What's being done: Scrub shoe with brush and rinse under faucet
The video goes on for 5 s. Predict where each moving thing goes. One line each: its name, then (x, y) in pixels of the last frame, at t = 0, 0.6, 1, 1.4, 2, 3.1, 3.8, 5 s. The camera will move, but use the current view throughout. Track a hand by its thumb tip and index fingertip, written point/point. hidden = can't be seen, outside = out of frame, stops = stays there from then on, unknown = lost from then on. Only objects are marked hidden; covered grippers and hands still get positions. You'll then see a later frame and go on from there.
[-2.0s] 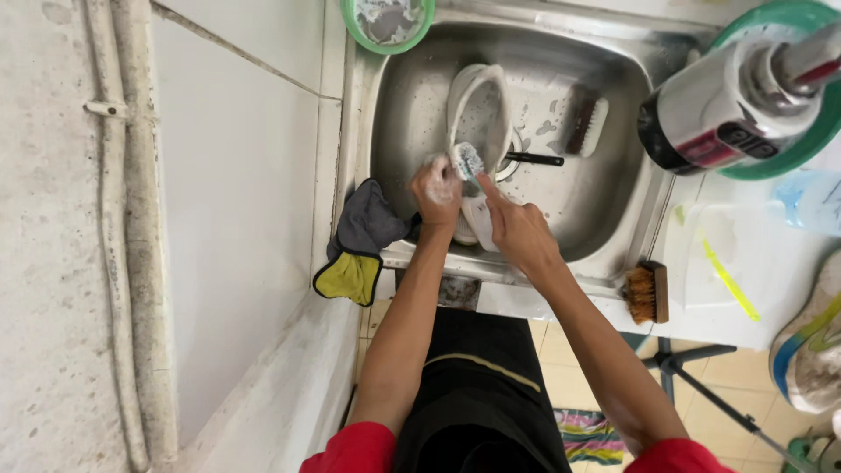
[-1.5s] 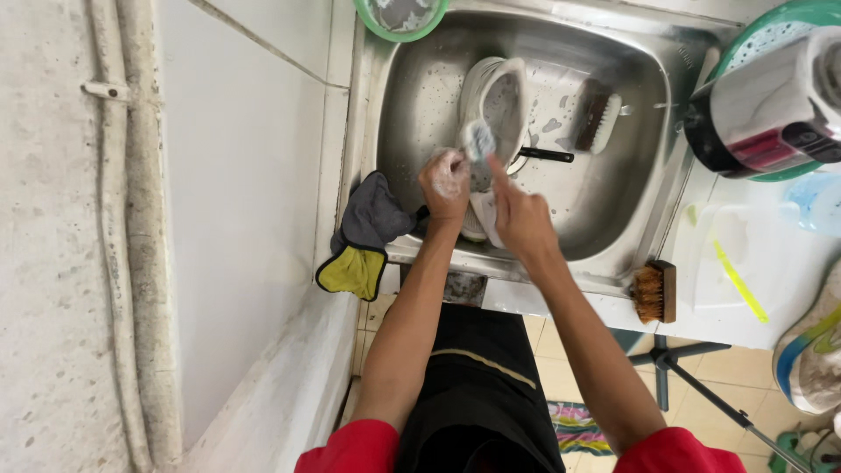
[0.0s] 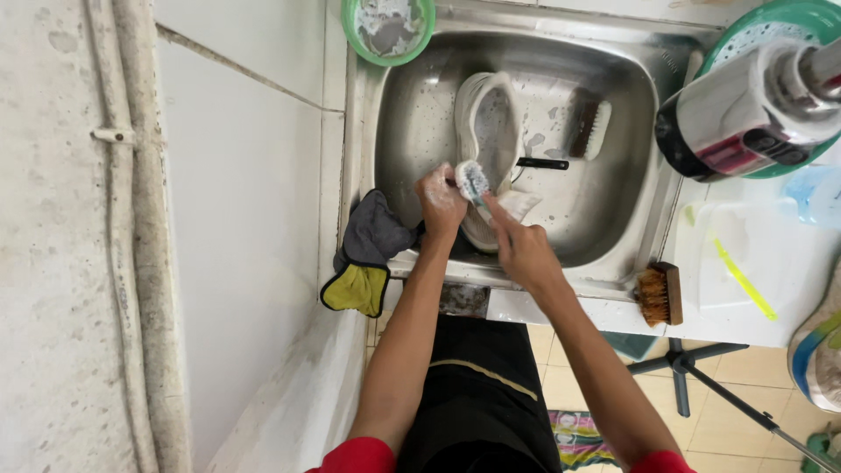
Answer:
white sneaker with blue and yellow trim: (490, 155) (488, 156) (488, 154) (486, 159) (485, 162) (481, 171) (479, 174) (503, 191)
teal-handled brush with white bristles: (480, 193) (483, 122) (479, 143) (479, 179) (484, 134) (482, 135) (473, 130) hidden
left hand: (466, 170)/(462, 186) (470, 168)/(465, 179) (460, 160)/(468, 180) (461, 162)/(465, 185) (467, 173)/(466, 182) (459, 172)/(464, 178) (463, 181)/(457, 201) (484, 193)/(473, 215)
right hand: (497, 227)/(482, 197) (501, 171)/(484, 149) (497, 184)/(486, 162) (500, 203)/(492, 185) (520, 179)/(491, 144) (502, 172)/(488, 151) (501, 173)/(483, 148) (576, 141)/(563, 153)

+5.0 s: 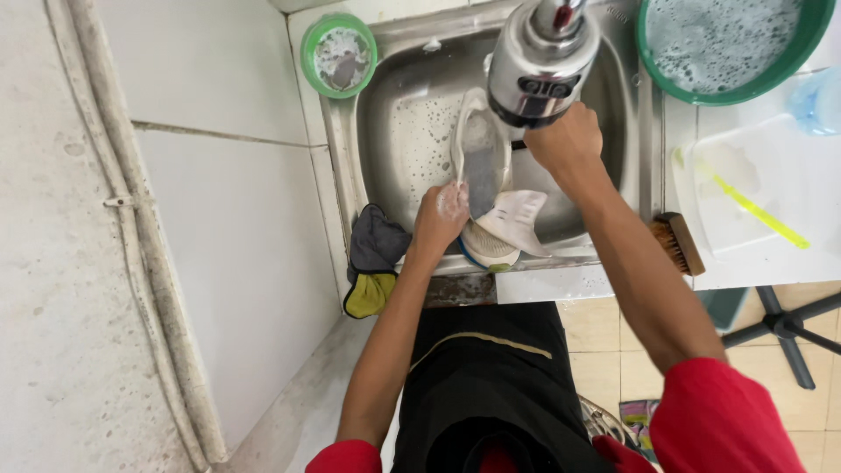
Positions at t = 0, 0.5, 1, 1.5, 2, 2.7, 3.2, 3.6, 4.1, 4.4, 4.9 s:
white sneaker with blue and yellow trim: (486, 180) (495, 191) (464, 178) (456, 193) (480, 193) (484, 193) (491, 194) (490, 191) (498, 195) (495, 195) (497, 182)
teal-handled brush with white bristles: hidden (560, 187) (707, 74) (557, 182) (513, 201) (512, 219) (526, 217) (509, 212) (540, 205) (528, 203) (625, 144)
left hand: (468, 187)/(465, 209) (473, 159)/(485, 133) (440, 228)/(437, 224) (477, 234)/(485, 235) (486, 248)/(493, 247) (483, 253)/(490, 256) (479, 248)/(487, 247) (478, 250)/(487, 245) (474, 251)/(483, 248) (472, 254)/(480, 252) (496, 215)/(503, 212)
right hand: (539, 116)/(531, 130) (570, 208)/(546, 189) (704, 128)/(718, 90) (591, 206)/(571, 187) (525, 231)/(531, 231) (528, 241)/(536, 248) (548, 256)/(548, 259) (523, 232)/(530, 234) (560, 239)/(564, 245) (545, 232)/(544, 234) (661, 179)/(640, 192)

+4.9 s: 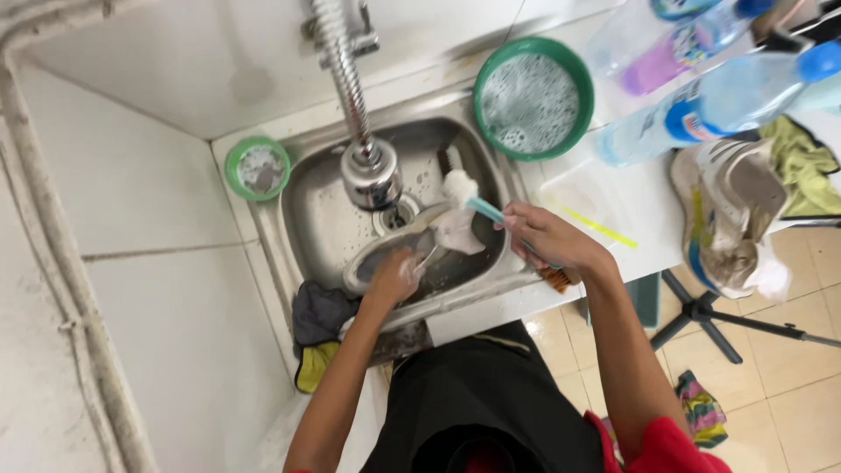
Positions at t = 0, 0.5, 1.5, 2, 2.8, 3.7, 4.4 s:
white sneaker with blue and yellow trim: (410, 250) (415, 248) (390, 250) (392, 257) (391, 254) (388, 258) (411, 244)
teal-handled brush with white bristles: (482, 206) (519, 116) (437, 254) (376, 265) (385, 251) (391, 264) (529, 149)
left hand: (415, 276)/(421, 273) (413, 284)/(409, 273) (384, 286)/(374, 258) (383, 264)/(371, 224) (382, 255)/(370, 223) (384, 284)/(377, 217) (427, 276)/(382, 227)
right hand: (512, 226)/(504, 238) (548, 153)/(531, 134) (461, 263)/(473, 269) (389, 273)/(403, 277) (404, 257)/(416, 273) (411, 272)/(421, 269) (539, 183)/(538, 160)

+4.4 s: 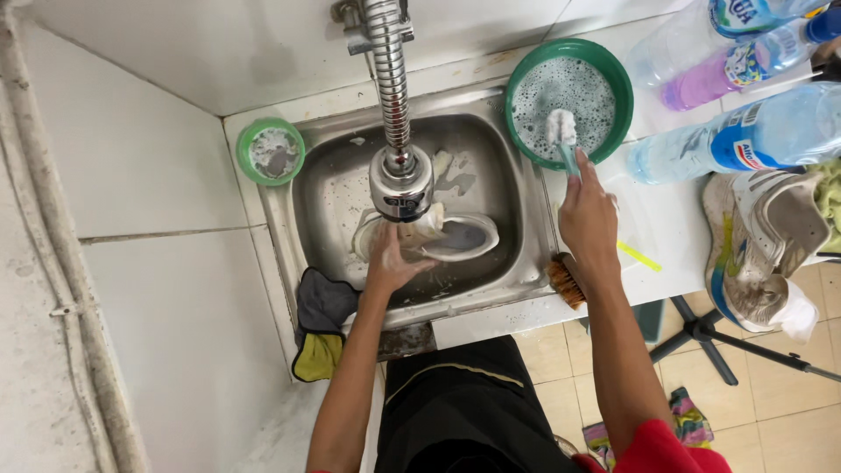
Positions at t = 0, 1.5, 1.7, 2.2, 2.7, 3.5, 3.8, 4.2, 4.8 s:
teal-handled brush with white bristles: (568, 151) (375, 229) (382, 231) (400, 246) (416, 257) (498, 175) (537, 149) (370, 254) (359, 260)
left hand: (441, 272)/(398, 215) (351, 227)/(362, 206) (340, 234)/(362, 214) (338, 235)/(363, 207) (333, 241)/(368, 208) (338, 229)/(374, 202) (336, 228)/(366, 204) (334, 228)/(361, 212) (332, 228)/(352, 218)
right hand: (574, 189)/(575, 163) (396, 265)/(386, 253) (395, 273)/(394, 263) (417, 280)/(414, 263) (433, 267)/(425, 256) (510, 215)/(501, 188) (537, 184)/(541, 154) (381, 278)/(379, 266) (374, 283)/(371, 261)

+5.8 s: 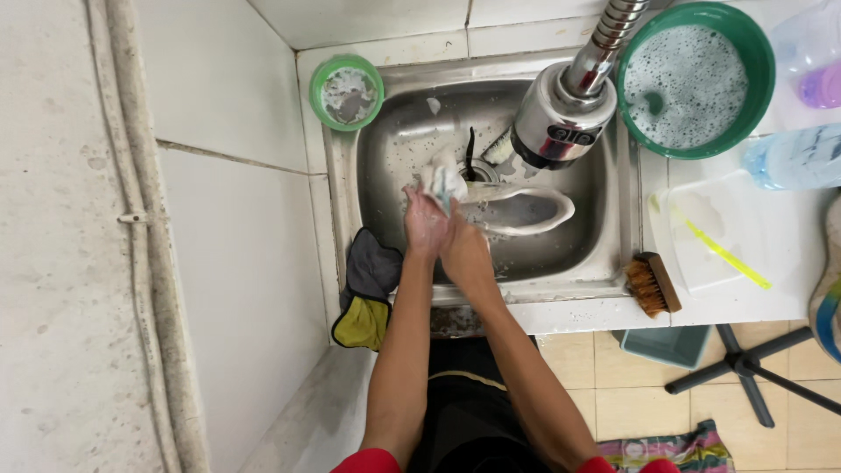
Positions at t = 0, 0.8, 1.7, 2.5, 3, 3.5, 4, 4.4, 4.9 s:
teal-handled brush with white bristles: (445, 200) (425, 223) (435, 219) (442, 185) (451, 176) (432, 223) (660, 121) (436, 171) (410, 188)
left hand: (394, 190)/(431, 167) (387, 187)/(428, 160) (391, 181)/(433, 163) (403, 183)/(425, 175) (401, 184)/(436, 168) (405, 190)/(438, 172) (433, 169)/(455, 157) (393, 191)/(415, 170) (382, 221)/(405, 196)
right hand: (447, 244)/(443, 225) (440, 254)/(438, 230) (450, 248)/(447, 231) (446, 220)/(442, 197) (451, 231)/(445, 208) (448, 258)/(445, 237) (657, 158)/(661, 132) (455, 223)/(441, 202) (437, 236)/(425, 211)

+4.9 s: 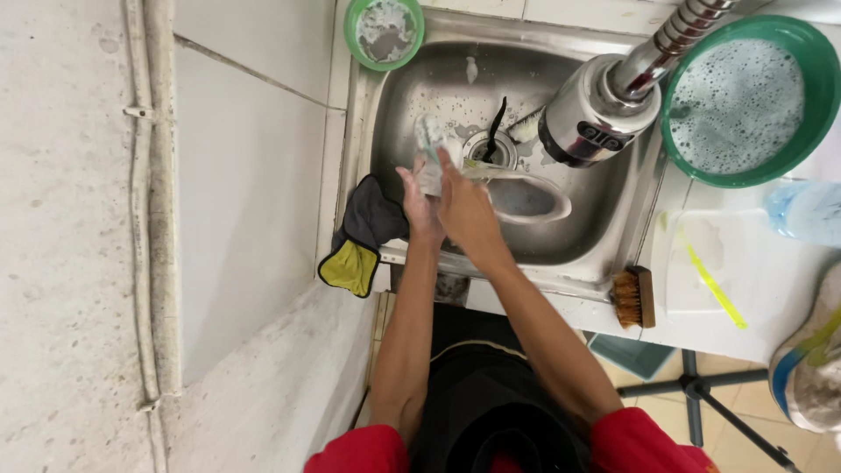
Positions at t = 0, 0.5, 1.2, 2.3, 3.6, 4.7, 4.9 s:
white sneaker with blue and yellow trim: (491, 192) (490, 188) (492, 196) (502, 193) (523, 199) (526, 200) (519, 207)
teal-handled brush with white bristles: (432, 151) (474, 183) (480, 200) (485, 179) (495, 180) (501, 170) (494, 203)
left hand: (396, 178)/(425, 157) (425, 157)/(447, 146) (487, 186)/(476, 179) (482, 187)/(472, 177) (465, 162)/(489, 172) (476, 162)/(491, 166) (471, 163)/(498, 159)
right hand: (447, 207)/(441, 178) (486, 210)/(482, 184) (485, 227)/(485, 205) (484, 212)/(487, 193) (490, 221)/(493, 200) (506, 207)/(510, 186) (494, 230)/(500, 209)

